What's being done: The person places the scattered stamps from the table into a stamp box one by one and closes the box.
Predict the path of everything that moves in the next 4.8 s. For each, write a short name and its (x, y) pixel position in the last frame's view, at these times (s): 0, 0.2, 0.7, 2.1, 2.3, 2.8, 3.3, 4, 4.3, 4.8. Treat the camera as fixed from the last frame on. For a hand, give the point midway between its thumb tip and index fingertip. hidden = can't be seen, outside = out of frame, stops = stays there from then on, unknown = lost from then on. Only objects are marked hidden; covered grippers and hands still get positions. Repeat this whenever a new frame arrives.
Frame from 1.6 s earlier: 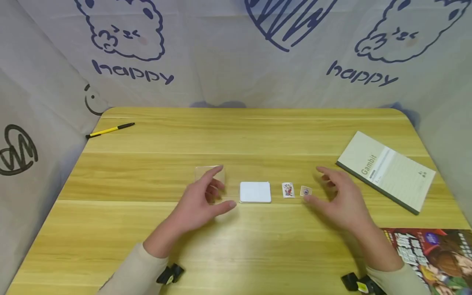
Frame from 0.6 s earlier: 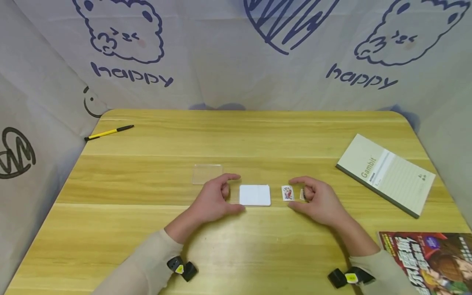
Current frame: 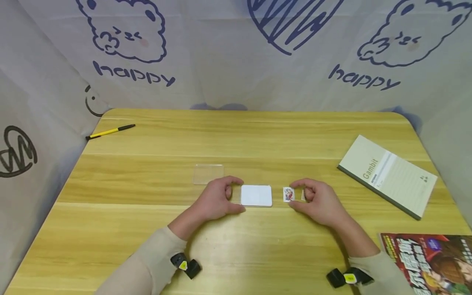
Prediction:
white stamp with red picture: (289, 194) (289, 195) (278, 192) (251, 195) stops
right hand: (286, 193) (285, 193) (275, 191) (250, 193) (252, 192) (278, 193) (296, 197) (300, 196) (299, 196) (294, 195)

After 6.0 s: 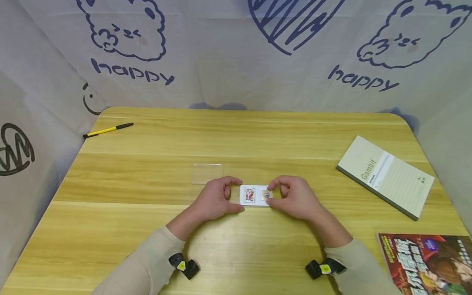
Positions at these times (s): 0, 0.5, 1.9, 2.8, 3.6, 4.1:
clear plastic stamp box lid: (207, 174) (207, 174) (207, 174) (207, 174) (208, 174) (228, 177)
left hand: (241, 194) (241, 194) (240, 193) (199, 171) (200, 173) (218, 179)

